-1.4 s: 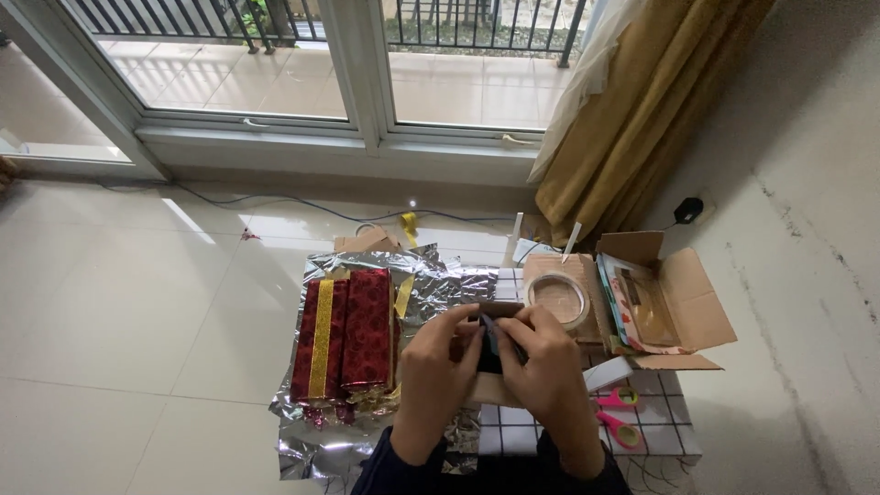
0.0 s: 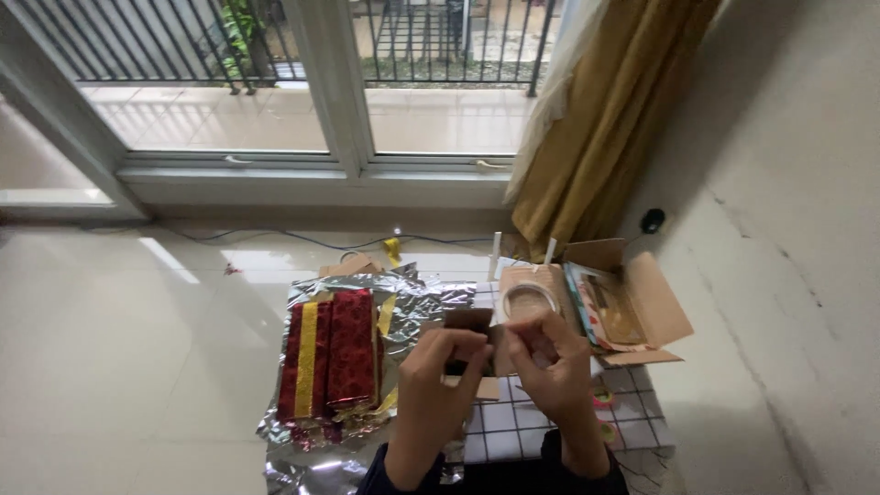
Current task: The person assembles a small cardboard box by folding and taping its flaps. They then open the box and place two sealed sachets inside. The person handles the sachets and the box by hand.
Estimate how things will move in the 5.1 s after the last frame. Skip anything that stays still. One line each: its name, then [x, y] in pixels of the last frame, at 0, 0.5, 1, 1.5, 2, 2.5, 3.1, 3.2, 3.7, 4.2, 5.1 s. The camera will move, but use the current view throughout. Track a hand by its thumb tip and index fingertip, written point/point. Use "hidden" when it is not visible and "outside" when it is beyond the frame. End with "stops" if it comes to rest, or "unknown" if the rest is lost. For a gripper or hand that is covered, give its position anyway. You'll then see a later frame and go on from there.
gold-brown sachet: [615, 308] [615, 308] [615, 308] [615, 308] [620, 301] [634, 292] [666, 329] [668, 337] [678, 340] [635, 296] [477, 307]
left hand: [487, 350]/[479, 347] [640, 378]/[635, 376] [627, 312]/[627, 293] [609, 337]/[620, 304] [631, 331]/[624, 288] [641, 313]/[625, 279] [660, 333]/[660, 310] [662, 333]/[662, 314] [669, 333]/[642, 284] [637, 324]/[655, 341] [485, 349]/[449, 286]
right hand: [511, 338]/[510, 336] [655, 340]/[653, 344] [659, 305]/[662, 307] [618, 340]/[622, 319] [625, 342]/[619, 339] [631, 327]/[632, 321] [691, 355]/[684, 344] [692, 362]/[687, 355] [705, 368]/[709, 386] [632, 356]/[649, 327] [498, 336]/[511, 309]

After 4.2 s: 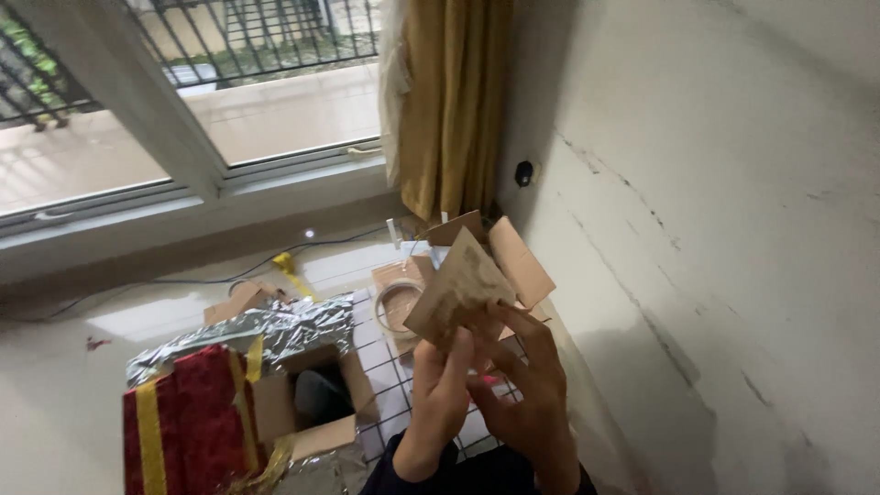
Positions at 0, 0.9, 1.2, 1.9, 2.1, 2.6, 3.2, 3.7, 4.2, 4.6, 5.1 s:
gold-brown sachet: [461, 293] [284, 364] [272, 358] [283, 353] [281, 355] [281, 353] [258, 345] [241, 342] [258, 352] [263, 352] [281, 351]
left hand: [462, 327]/[488, 335] [270, 434]/[213, 369] [238, 422]/[207, 371] [219, 401]/[222, 355] [225, 403]/[225, 357] [237, 397]/[230, 366] [227, 385]/[238, 378] [211, 394]/[234, 407] [210, 396]/[221, 380] [208, 394]/[228, 393] [220, 395]/[237, 390]
right hand: [465, 362]/[469, 331] [300, 402]/[310, 364] [291, 385]/[284, 341] [297, 374]/[290, 325] [282, 375]/[278, 325] [273, 377]/[274, 354] [251, 372]/[280, 315] [225, 393]/[212, 365] [269, 369]/[284, 306] [276, 368]/[281, 346] [284, 360]/[289, 359]

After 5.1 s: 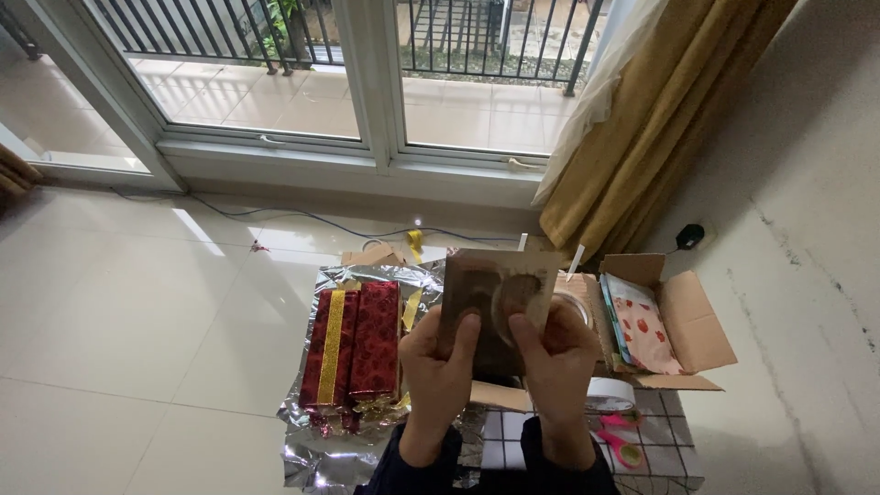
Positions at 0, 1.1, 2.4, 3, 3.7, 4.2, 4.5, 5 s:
gold-brown sachet: [498, 308] [531, 279] [515, 301] [512, 299] [508, 298] [503, 297] [505, 306] [518, 316]
left hand: [475, 321]/[476, 324] [500, 337]/[514, 299] [493, 351]/[468, 279] [482, 336]/[464, 272] [483, 332]/[459, 266] [478, 318]/[444, 260] [477, 332]/[460, 288] [493, 335]/[485, 328]
right hand: [514, 316]/[518, 317] [528, 322]/[520, 305] [547, 327]/[571, 272] [546, 323]/[563, 271] [523, 333]/[560, 268] [528, 324]/[552, 275] [529, 325]/[549, 289] [531, 335]/[554, 315]

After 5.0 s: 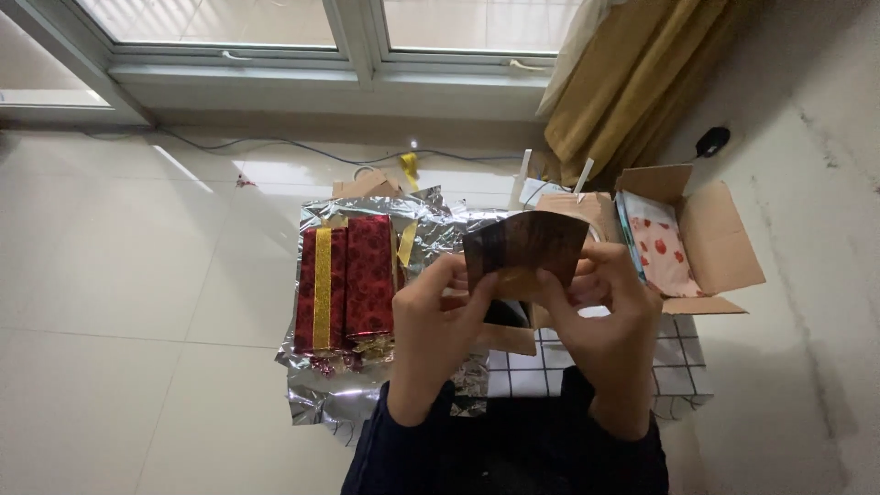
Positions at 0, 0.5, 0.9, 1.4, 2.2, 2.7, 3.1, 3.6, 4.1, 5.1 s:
gold-brown sachet: [524, 256] [522, 262] [514, 263] [514, 270] [511, 288] [508, 287] [510, 296] [508, 292] [504, 296] [502, 300]
left hand: [495, 279]/[485, 272] [493, 277]/[475, 280] [493, 274]/[474, 285] [493, 284]/[469, 294] [501, 289]/[495, 273] [500, 292]/[485, 283] [494, 284]/[485, 283] [493, 290]/[484, 292] [491, 302]/[479, 299] [481, 297]/[481, 291]
right hand: [539, 277]/[568, 253] [531, 284]/[560, 273] [530, 287]/[554, 283] [527, 290]/[556, 288] [527, 300]/[540, 299] [544, 287]/[534, 267] [535, 286]/[526, 268] [528, 287]/[518, 271] [518, 303]/[510, 288] [516, 297]/[522, 297]

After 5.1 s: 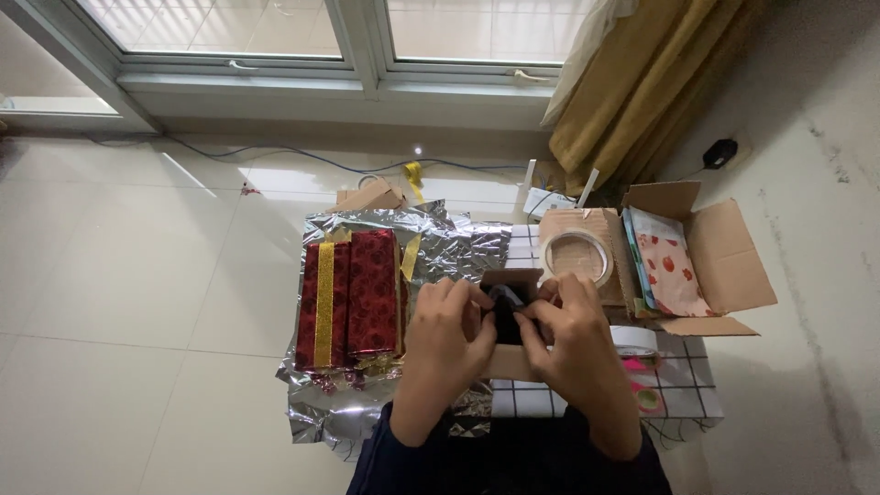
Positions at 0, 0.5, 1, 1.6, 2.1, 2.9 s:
left hand: [485, 318]/[484, 312] [494, 312]/[461, 267] [501, 401]/[444, 282] [520, 352]/[485, 289] [519, 351]/[501, 294] [513, 335]/[516, 301]
right hand: [520, 318]/[527, 318] [526, 314]/[521, 298] [575, 369]/[566, 298] [511, 380]/[535, 305] [509, 355]/[532, 302] [526, 339]/[532, 307]

